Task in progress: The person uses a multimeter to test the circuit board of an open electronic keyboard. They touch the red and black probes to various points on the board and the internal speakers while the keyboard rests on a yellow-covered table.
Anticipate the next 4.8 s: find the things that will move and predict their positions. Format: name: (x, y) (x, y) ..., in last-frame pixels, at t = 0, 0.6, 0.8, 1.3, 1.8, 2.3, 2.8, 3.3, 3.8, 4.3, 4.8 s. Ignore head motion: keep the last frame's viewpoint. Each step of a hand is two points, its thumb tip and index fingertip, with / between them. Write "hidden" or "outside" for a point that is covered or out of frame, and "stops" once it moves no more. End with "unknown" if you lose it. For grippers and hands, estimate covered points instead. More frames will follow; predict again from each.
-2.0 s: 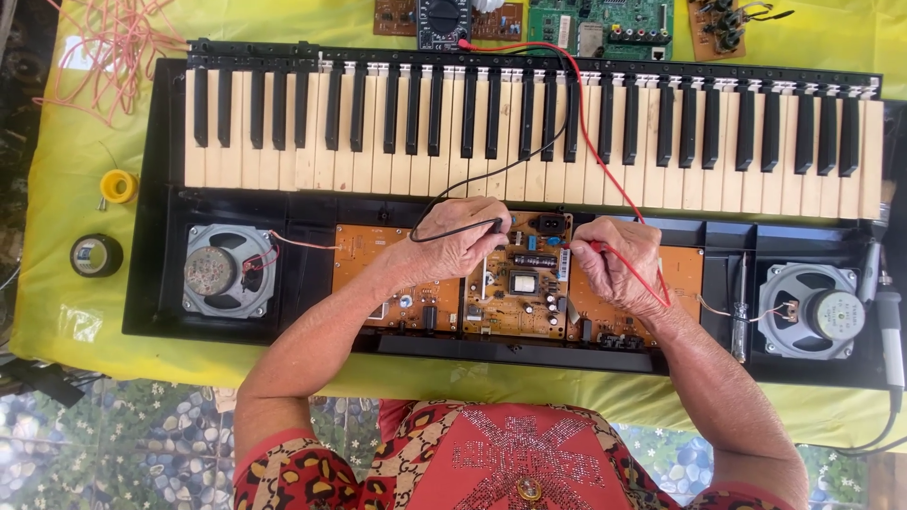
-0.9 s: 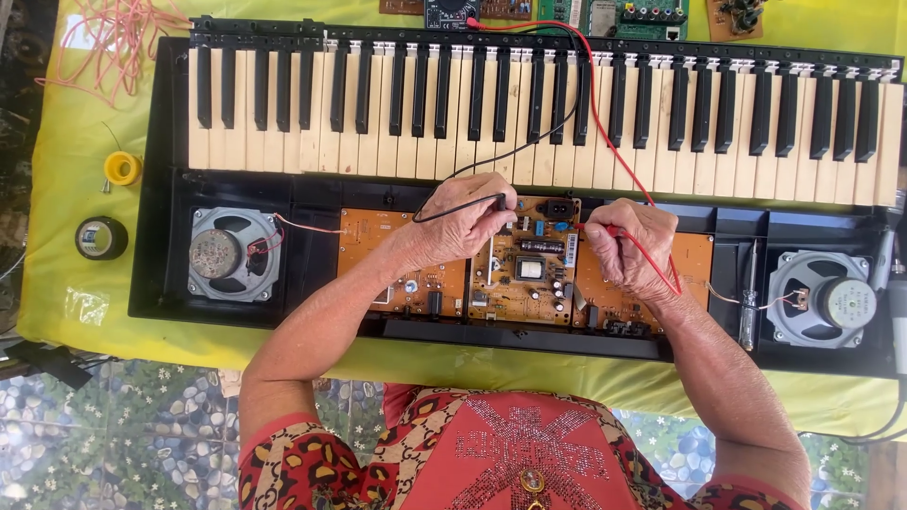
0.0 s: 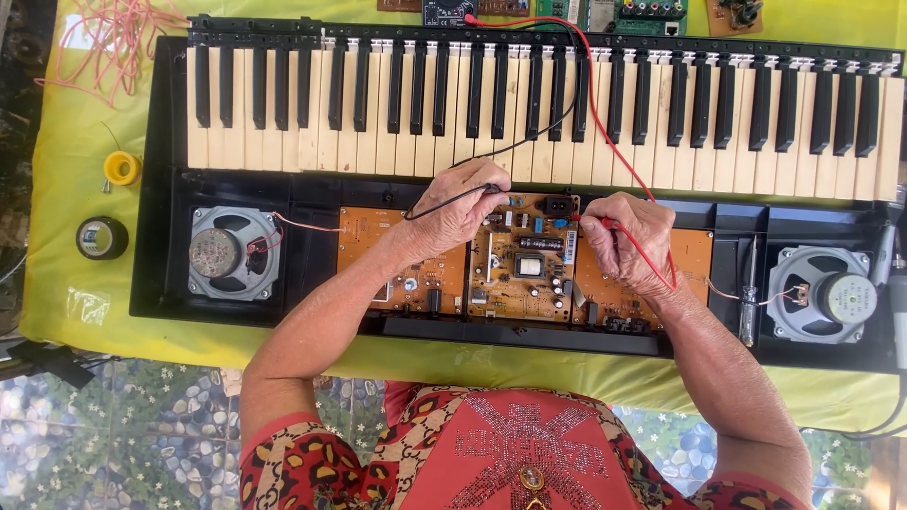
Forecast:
red multimeter probe: (605, 222) (606, 223) (607, 221) (612, 223) (610, 222) (612, 217) (616, 219) (614, 222) (619, 218) (623, 210) (602, 208)
black multimeter probe: (493, 188) (496, 195) (501, 194) (513, 192) (506, 197) stops
left hand: (505, 193)/(506, 190) (509, 198)/(512, 195) (513, 198)/(515, 194) (527, 193)/(532, 189) (519, 201)/(519, 196) (518, 198)/(517, 195) (519, 200)/(516, 197) (517, 200)/(518, 197) (517, 201)/(519, 197) stops
right hand: (584, 220)/(585, 217) (586, 221)/(586, 219) (586, 219)/(585, 216) (592, 217)/(590, 208) (588, 218)/(583, 209) (589, 212)/(585, 205) (593, 214)/(587, 208) (593, 218)/(591, 213) (599, 211)/(596, 208) (603, 204)/(603, 202) (601, 212)/(594, 201)

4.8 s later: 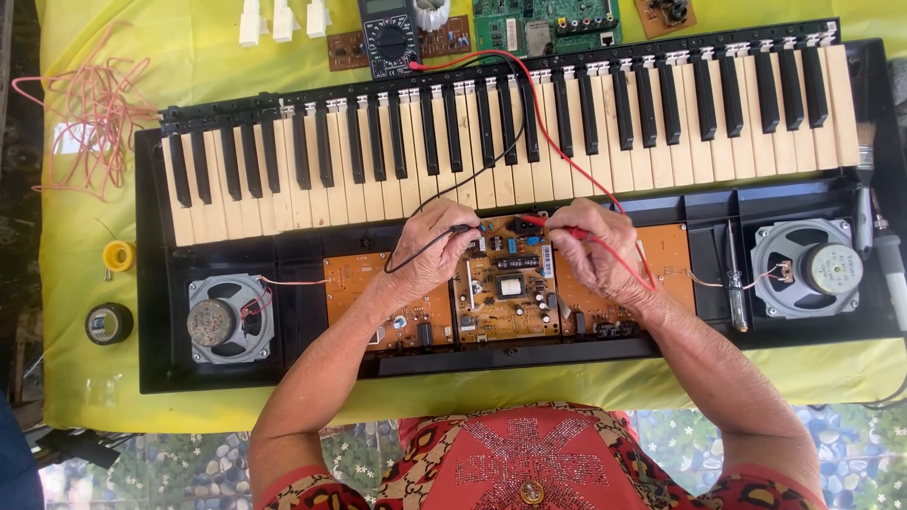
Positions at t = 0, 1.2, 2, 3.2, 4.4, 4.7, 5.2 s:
red multimeter probe: (556, 227) (534, 230) (533, 237) (535, 244) (552, 241) (556, 238) (571, 225)
right hand: (555, 231)/(548, 222) (525, 233)/(518, 226) (525, 239)/(518, 231) (525, 248)/(518, 239) (529, 239)/(528, 235) (534, 238)/(532, 235) (551, 221)/(551, 224)

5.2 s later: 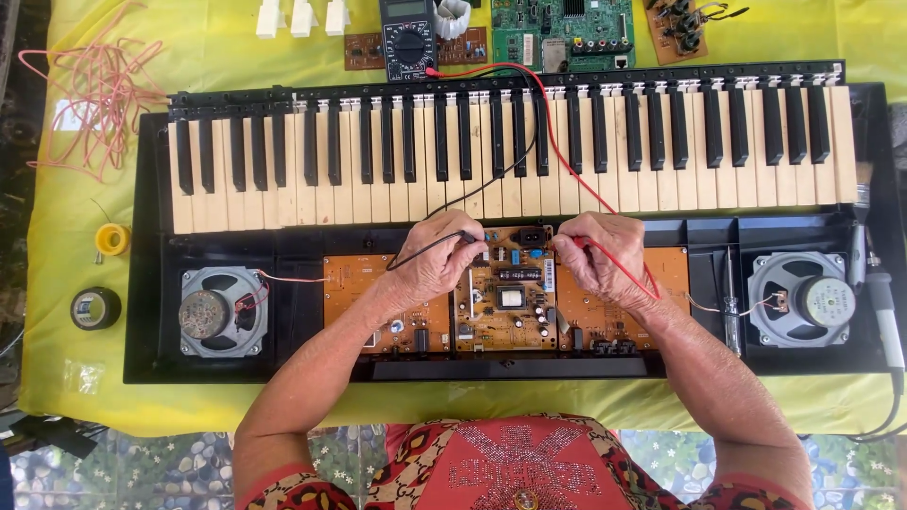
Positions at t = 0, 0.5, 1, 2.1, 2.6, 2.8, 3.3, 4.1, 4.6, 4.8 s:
red multimeter probe: (580, 241) (588, 230) (578, 232) (568, 234) (575, 252) (607, 245) (586, 253) stops
right hand: (560, 236)/(560, 239) (573, 224)/(572, 227) (562, 225)/(563, 228) (557, 243)/(569, 231) (570, 267)/(580, 250) (605, 247)/(603, 247) (570, 250)/(573, 246) (579, 245)/(578, 239) stops

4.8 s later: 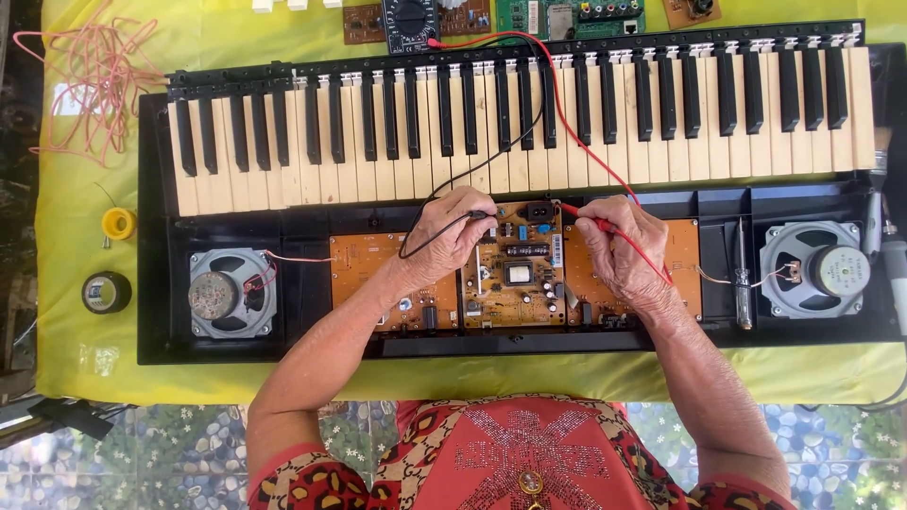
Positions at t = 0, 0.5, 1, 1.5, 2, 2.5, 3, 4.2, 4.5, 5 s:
red multimeter probe: (592, 220) (596, 221) (598, 223) (601, 228) (595, 233) (595, 232) (595, 234) (594, 235) (586, 233) (578, 233)
right hand: (582, 219)/(581, 213) (583, 218)/(583, 213) (586, 219)/(585, 214) (589, 224)/(586, 220) (573, 223)/(576, 223) (575, 224)/(577, 226) (575, 225)/(576, 227) (573, 227)/(571, 224) (564, 229)/(564, 226) (562, 229)/(572, 225)

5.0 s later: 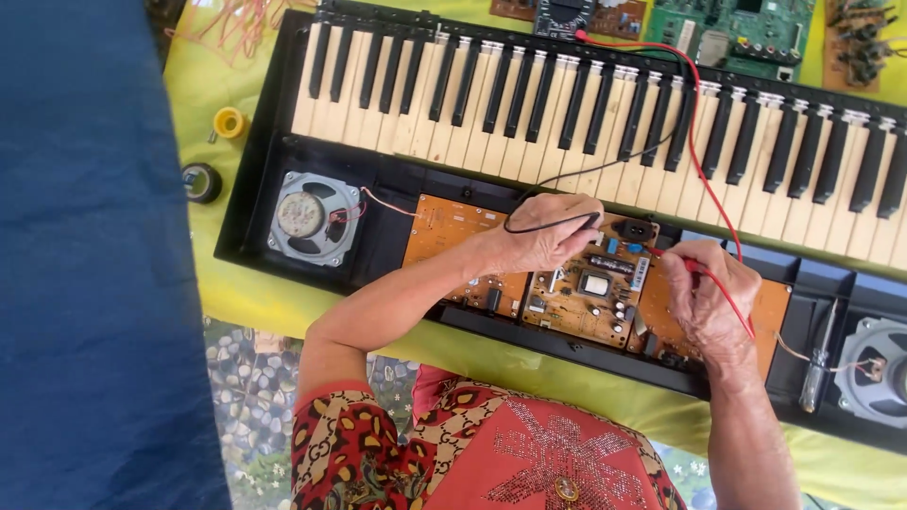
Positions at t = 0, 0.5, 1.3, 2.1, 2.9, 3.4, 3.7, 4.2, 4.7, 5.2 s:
red multimeter probe: (685, 262) (681, 260) (685, 258) (687, 260) (592, 228) (447, 213) (449, 216) (451, 227) (450, 232) (454, 236)
black multimeter probe: (590, 220) (592, 218) (594, 217) (592, 225) (312, 171) (292, 228) (293, 226) (303, 222) stops
left hand: (593, 227)/(592, 230) (594, 228)/(592, 221) (592, 222)/(592, 221) (597, 234)/(590, 226) (337, 168)/(345, 166) (312, 221)/(314, 222) (310, 220)/(313, 222) (316, 215)/(319, 217) stops
right hand: (670, 253)/(679, 252) (671, 248)/(677, 253) (668, 248)/(680, 251) (663, 242)/(675, 248) (586, 227)/(582, 225) (438, 217)/(432, 213) (436, 219)/(430, 214) (437, 229)/(432, 223) (435, 234)/(431, 226) (439, 238)/(435, 230)

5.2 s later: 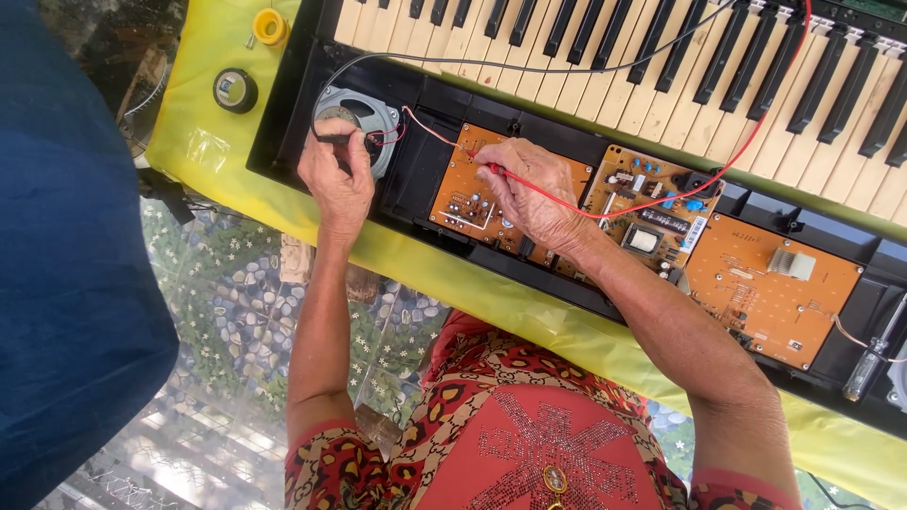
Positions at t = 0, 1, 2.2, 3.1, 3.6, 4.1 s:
red multimeter probe: (493, 167) (497, 155) (500, 151) (501, 151) (501, 153) (499, 158)
right hand: (477, 167)/(474, 158) (483, 159)/(486, 149) (485, 154)/(494, 145) (488, 152)/(492, 144) (487, 152)/(490, 145) (487, 156)/(482, 148)

